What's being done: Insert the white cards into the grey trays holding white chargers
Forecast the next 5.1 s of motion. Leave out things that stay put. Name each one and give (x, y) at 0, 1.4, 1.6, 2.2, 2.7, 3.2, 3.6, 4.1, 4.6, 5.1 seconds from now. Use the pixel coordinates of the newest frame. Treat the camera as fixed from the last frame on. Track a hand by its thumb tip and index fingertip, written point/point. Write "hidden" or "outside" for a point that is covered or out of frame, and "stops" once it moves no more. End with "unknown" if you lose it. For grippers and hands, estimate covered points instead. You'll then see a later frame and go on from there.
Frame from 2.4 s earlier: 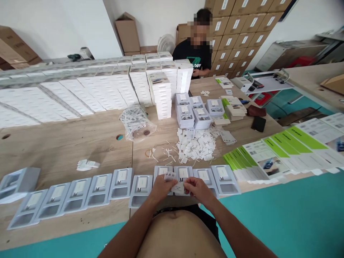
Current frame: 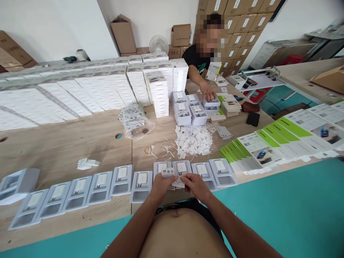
stack of white cards: (169, 176) (175, 183) (171, 183) (172, 177) (175, 178) (176, 182) (173, 181) (170, 179) (167, 177) (163, 179)
folded white card: (178, 183) hidden hidden hidden hidden (206, 183) (206, 183) (204, 183) stops
folded white card: hidden hidden (181, 179) (183, 182) (186, 186) (226, 180) (224, 178) stops
left hand: (178, 177)/(177, 177) (182, 179)/(181, 176) (179, 178)/(179, 177) (182, 183)/(182, 178) (183, 180)/(183, 180) (182, 178)/(183, 180) (175, 179)/(179, 176) (171, 177)/(175, 174) (169, 176)/(173, 173) (164, 175)/(168, 171)
right hand: (181, 177)/(181, 183) (183, 181)/(185, 179) (184, 178)/(184, 177) (186, 178)/(183, 180) (185, 181)/(186, 185) (232, 179)/(231, 180) (226, 177)/(225, 177) (204, 187)/(204, 189) (201, 183)/(199, 185) (184, 192)/(183, 188)

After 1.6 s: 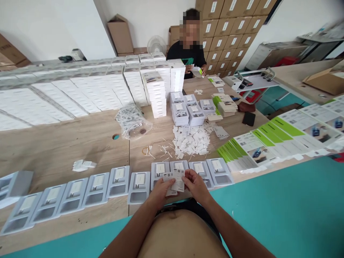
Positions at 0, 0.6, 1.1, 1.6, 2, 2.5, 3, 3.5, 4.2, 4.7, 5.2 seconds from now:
stack of white cards: (169, 183) (170, 178) (173, 178) (174, 182) (171, 182) (168, 179) (165, 177) (161, 180) (155, 180) (155, 182) (156, 182)
folded white card: (179, 179) (181, 182) (184, 186) (224, 180) (222, 178) stops
left hand: (177, 178)/(178, 177) (180, 183)/(180, 178) (181, 180)/(181, 180) (180, 178)/(181, 180) (173, 180)/(178, 177) (169, 178)/(173, 174) (167, 176)/(171, 173) (162, 175)/(167, 172) (157, 176)/(161, 172) (157, 178)/(161, 173) (158, 179)/(162, 174)
right hand: (182, 178)/(182, 177) (184, 178)/(181, 180) (183, 181)/(184, 185) (230, 178)/(229, 179) (224, 176)/(223, 177) (203, 187)/(202, 189) (199, 182)/(197, 184) (182, 192)/(181, 188) (205, 181)/(200, 180) (227, 176)/(222, 175) (221, 179)/(223, 184)

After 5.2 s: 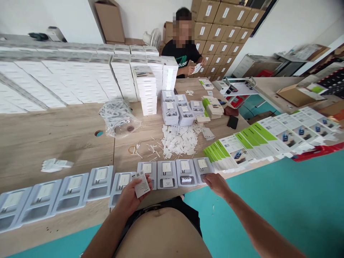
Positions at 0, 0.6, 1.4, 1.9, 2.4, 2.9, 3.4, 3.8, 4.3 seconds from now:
right hand: (205, 178)/(206, 183) (205, 177)/(209, 177) (201, 173)/(200, 177) (207, 174)/(204, 173) (190, 178)/(187, 180) (190, 175)/(185, 176) (188, 175)/(186, 177) (189, 181)/(185, 182) (193, 183)/(184, 181)

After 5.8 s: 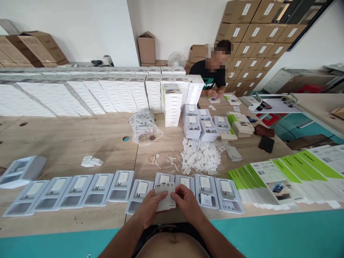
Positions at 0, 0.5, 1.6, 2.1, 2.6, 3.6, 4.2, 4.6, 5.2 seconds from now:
stack of white cards: (164, 197) (161, 194) (142, 202) (140, 210) (142, 212) (121, 220) (98, 217) (112, 217) (88, 205)
folded white card: hidden (172, 194) (164, 198) (162, 197) hidden hidden hidden hidden hidden
folded white card: hidden hidden hidden hidden (151, 206) (139, 213) (137, 207) hidden hidden
left hand: (168, 191)/(170, 190) (168, 189)/(171, 189) (150, 196)/(152, 195) (144, 201)/(146, 200) (147, 205)/(150, 201) (129, 213)/(131, 211) (101, 209)/(109, 206) (116, 206)/(123, 206) (96, 204)/(103, 200)
right hand: (171, 193)/(175, 196) (179, 195)/(171, 192) (168, 196)/(168, 197) (166, 195)/(166, 196) (153, 203)/(154, 202) (144, 207)/(144, 208) (140, 202)/(143, 205) (123, 212)/(127, 207) (110, 199)/(106, 199)

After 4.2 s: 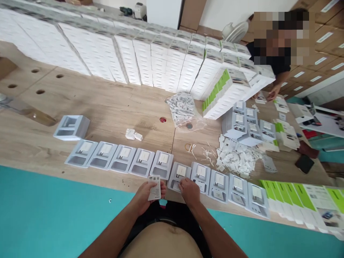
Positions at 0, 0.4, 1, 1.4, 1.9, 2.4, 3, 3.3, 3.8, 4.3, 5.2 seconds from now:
stack of white cards: (154, 188) (169, 192) (151, 178) (147, 168) (150, 175) (132, 175) (135, 175) (139, 177) (135, 174) (134, 175) (104, 175)
folded white card: hidden hidden (163, 185) (152, 179) (156, 185) (158, 174) (156, 172) hidden hidden hidden (136, 171)
folded white card: hidden hidden hidden hidden hidden hidden hidden hidden (147, 178) (140, 184) (129, 175)
left hand: (157, 183)/(162, 182) (176, 186)/(176, 185) (161, 181)/(161, 177) (151, 173)/(151, 177) (159, 176)/(159, 179) (134, 173)/(139, 171) (139, 172)/(141, 170) (143, 174)/(147, 173) (145, 177)/(147, 173) (139, 176)/(140, 178) (104, 175)/(113, 172)
right hand: (180, 183)/(181, 185) (178, 191)/(177, 187) (170, 179)/(164, 177) (153, 176)/(155, 178) (162, 181)/(163, 181) (162, 171)/(162, 172) (160, 169)/(159, 170) (145, 174)/(144, 171) (154, 171)/(149, 171) (142, 180)/(143, 182) (108, 175)/(111, 169)

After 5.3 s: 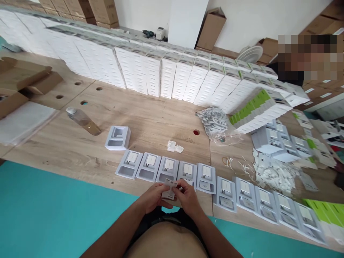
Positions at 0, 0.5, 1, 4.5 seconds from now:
folded white card: hidden (173, 195) (170, 197) (174, 176)
left hand: (172, 188)/(176, 188) (174, 189)/(177, 194) (172, 192)/(170, 196) (242, 172)/(231, 171)
right hand: (172, 188)/(170, 187) (181, 194)/(174, 190) (174, 193)/(175, 197) (287, 163)/(284, 161)

